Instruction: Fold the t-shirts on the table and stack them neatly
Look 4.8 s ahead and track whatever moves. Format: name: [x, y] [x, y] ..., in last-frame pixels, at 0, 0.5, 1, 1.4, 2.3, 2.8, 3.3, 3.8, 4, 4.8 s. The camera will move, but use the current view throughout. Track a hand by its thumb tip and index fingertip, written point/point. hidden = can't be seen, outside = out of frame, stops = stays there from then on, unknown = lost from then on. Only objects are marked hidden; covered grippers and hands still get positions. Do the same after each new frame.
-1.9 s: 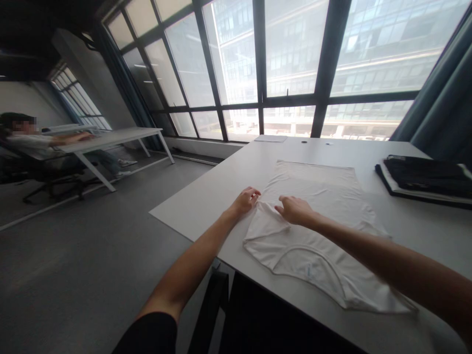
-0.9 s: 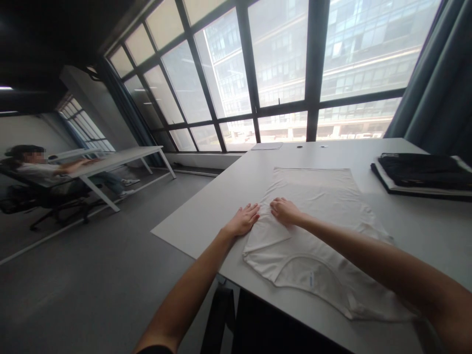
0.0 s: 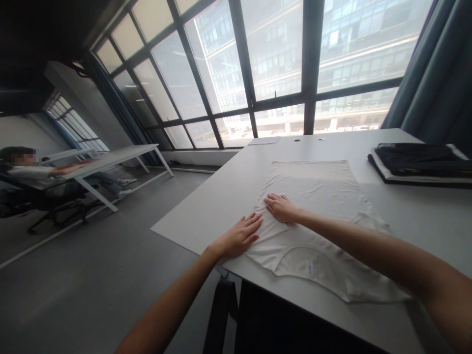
white t-shirt: [316, 224] [308, 217] [308, 217] [308, 217] [308, 217] [308, 217] [308, 217] [308, 217] [308, 217] [309, 221]
left hand: [258, 235]/[264, 220] [273, 219]/[274, 206] [280, 213]/[279, 199] [284, 218]/[285, 204] [263, 192]/[264, 185] [272, 202]/[270, 192] [278, 210]/[276, 197] [281, 217]/[281, 204] [279, 214]/[281, 202] [271, 274]/[279, 269]
right hand: [266, 206]/[263, 203] [305, 186]/[300, 178] [362, 206]/[353, 193] [350, 231]/[347, 215] [360, 220]/[359, 203] [357, 223]/[356, 209] [355, 226]/[353, 213] [353, 229]/[349, 216] [356, 227]/[349, 213] [366, 305]/[356, 291]

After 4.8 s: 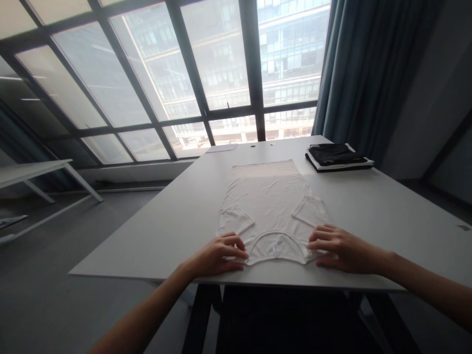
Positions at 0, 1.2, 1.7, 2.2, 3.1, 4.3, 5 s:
white t-shirt: [270, 208] [271, 190] [269, 188] [268, 189] [266, 185] stops
left hand: [243, 268]/[250, 261] [249, 180]/[247, 186] [237, 188]/[233, 190] [233, 197]/[227, 197] [234, 183]/[231, 186] [233, 182]/[233, 183] [243, 197]/[244, 190]
right hand: [318, 262]/[310, 255] [289, 182]/[291, 185] [301, 183]/[304, 186] [301, 192]/[307, 189] [296, 178]/[300, 177] [297, 175]/[298, 175] [297, 198]/[290, 190]

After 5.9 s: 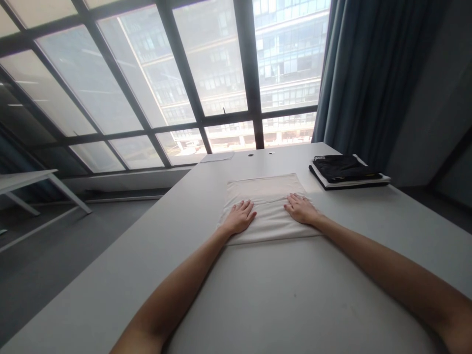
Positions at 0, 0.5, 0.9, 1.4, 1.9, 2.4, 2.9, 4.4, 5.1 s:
left hand: [256, 212]/[255, 203] [252, 210]/[251, 202] [264, 218]/[262, 206] [273, 223]/[272, 210] [244, 209]/[243, 201] [229, 205]/[226, 205] [223, 203]/[222, 208] [244, 211]/[244, 201] [222, 249]/[232, 234]
right hand: [284, 205]/[286, 197] [285, 207]/[286, 198] [278, 217]/[276, 204] [275, 220]/[271, 208] [293, 196]/[292, 189] [314, 187]/[309, 182] [306, 196]/[305, 197] [301, 201]/[296, 192] [324, 237]/[309, 222]

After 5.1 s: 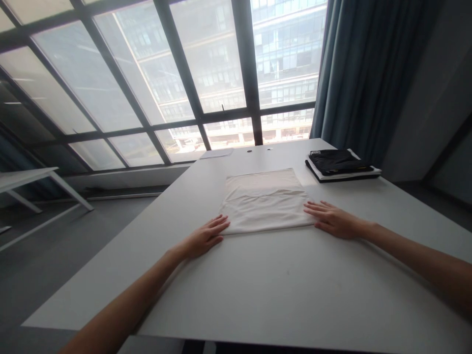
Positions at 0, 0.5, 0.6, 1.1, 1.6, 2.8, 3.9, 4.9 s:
white t-shirt: [265, 202] [266, 202] [266, 201] [267, 203] [267, 199] [265, 195] [262, 192] [265, 207]
left hand: [222, 237]/[231, 224] [216, 233]/[226, 232] [215, 232]/[225, 232] [211, 227]/[218, 229] [211, 211]/[207, 210] [231, 183]/[229, 185] [247, 194]/[247, 186] [231, 193]/[229, 195]
right hand: [316, 224]/[303, 212] [323, 221]/[314, 222] [324, 220]/[316, 222] [333, 212]/[325, 213] [330, 185]/[327, 184] [292, 172]/[292, 171] [279, 185]/[278, 180] [289, 181]/[293, 185]

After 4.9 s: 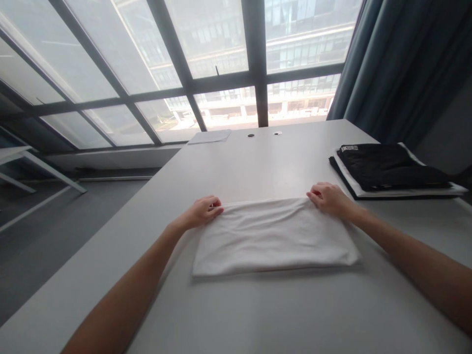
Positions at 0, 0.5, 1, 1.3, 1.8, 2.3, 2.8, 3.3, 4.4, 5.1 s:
white t-shirt: [271, 235] [271, 230] [270, 228] [271, 226] stops
left hand: [222, 210]/[219, 212] [216, 205]/[212, 207] [218, 202]/[214, 204] [218, 201]/[216, 198] [247, 218]/[245, 201] [243, 214]/[243, 196] [263, 232]/[263, 211] [280, 217]/[276, 199] [228, 197]/[223, 200] [236, 190]/[236, 185]
right hand: [307, 195]/[313, 200] [314, 193]/[316, 194] [313, 195]/[314, 195] [314, 193]/[314, 194] [291, 214]/[290, 198] [297, 208]/[298, 192] [282, 225]/[280, 204] [282, 223]/[282, 203] [302, 204]/[306, 192] [302, 204]/[306, 191]

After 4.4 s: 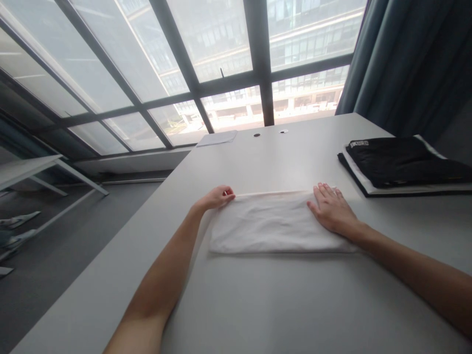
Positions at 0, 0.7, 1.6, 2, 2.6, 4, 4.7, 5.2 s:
white t-shirt: [280, 222] [279, 221] [279, 221] [279, 221] [280, 222] [283, 221] [271, 219] [249, 215]
left hand: [236, 195]/[231, 197] [243, 188]/[243, 183] [291, 230]/[291, 208] [300, 242]/[305, 219] unknown
right hand: [310, 201]/[314, 188] [310, 201]/[314, 187] [296, 222]/[288, 204] [315, 198]/[308, 184] [335, 186]/[335, 180] [339, 167]/[320, 169] [323, 182]/[315, 187] [281, 247]/[276, 209]

